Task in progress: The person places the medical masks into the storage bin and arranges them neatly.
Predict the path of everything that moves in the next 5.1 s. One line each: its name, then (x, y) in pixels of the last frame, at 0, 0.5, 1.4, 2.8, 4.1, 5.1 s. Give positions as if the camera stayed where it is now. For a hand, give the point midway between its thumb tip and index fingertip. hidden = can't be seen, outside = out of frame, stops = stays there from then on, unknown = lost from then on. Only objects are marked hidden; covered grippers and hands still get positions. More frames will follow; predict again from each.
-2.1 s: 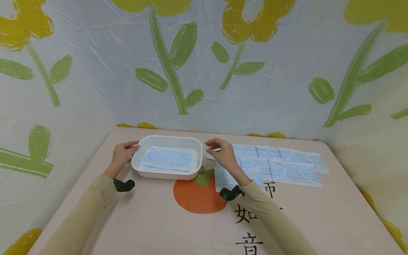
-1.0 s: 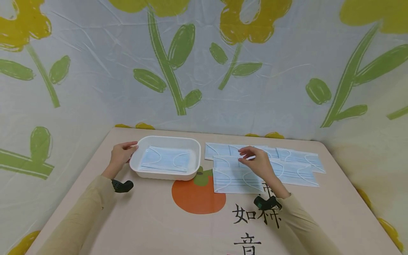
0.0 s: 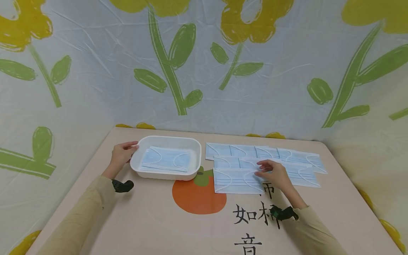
light blue medical mask: (238, 181) (238, 181) (237, 181) (240, 174) (226, 167) (193, 163)
right hand: (263, 169) (263, 172) (264, 172) (267, 164) (252, 152) (222, 149)

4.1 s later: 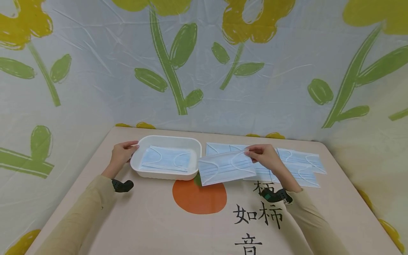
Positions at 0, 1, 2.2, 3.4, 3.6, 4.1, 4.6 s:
light blue medical mask: (227, 167) (195, 163) (171, 154) (162, 157) (163, 158) stops
right hand: (253, 152) (223, 149) (200, 142) (189, 145) (189, 146) (191, 147) (191, 149)

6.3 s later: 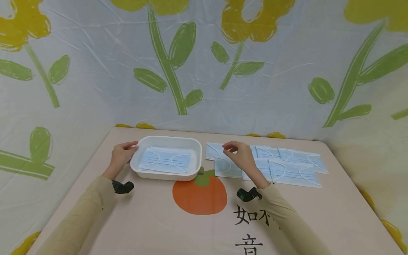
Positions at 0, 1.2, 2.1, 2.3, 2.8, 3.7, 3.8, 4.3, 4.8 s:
right hand: (230, 149) (277, 150) (300, 155) (303, 156) (311, 160) (316, 166) (316, 166) (316, 166) (320, 168)

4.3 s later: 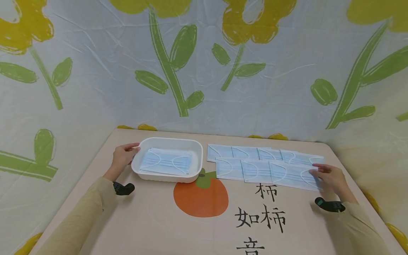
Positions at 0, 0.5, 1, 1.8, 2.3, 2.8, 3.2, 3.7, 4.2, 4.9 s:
light blue medical mask: (294, 175) (294, 177) (295, 177) (290, 174) (288, 169) (286, 165) (278, 162) (267, 155) (254, 153) (236, 148)
right hand: (319, 168) (323, 170) (324, 170) (321, 165) (319, 160) (318, 154) (311, 150) (298, 145) (284, 142) (267, 137)

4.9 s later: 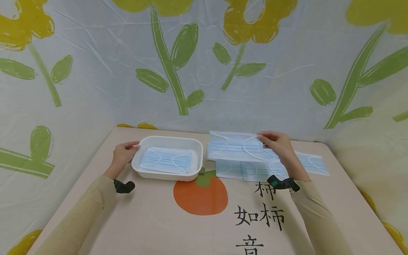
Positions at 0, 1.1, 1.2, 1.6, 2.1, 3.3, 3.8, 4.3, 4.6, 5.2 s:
light blue medical mask: (236, 147) (215, 145) (212, 145) (204, 145) (191, 145) (168, 152) (162, 154) (161, 157) (161, 158) (163, 160)
right hand: (266, 136) (242, 134) (241, 134) (232, 134) (219, 135) (193, 139) (188, 142) (186, 145) (187, 146) (190, 148)

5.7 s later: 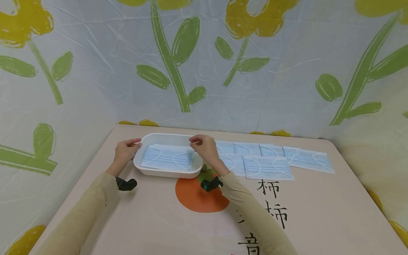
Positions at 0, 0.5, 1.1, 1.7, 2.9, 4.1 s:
right hand: (197, 142) (206, 142) (226, 145) (245, 150) (278, 157) (292, 159)

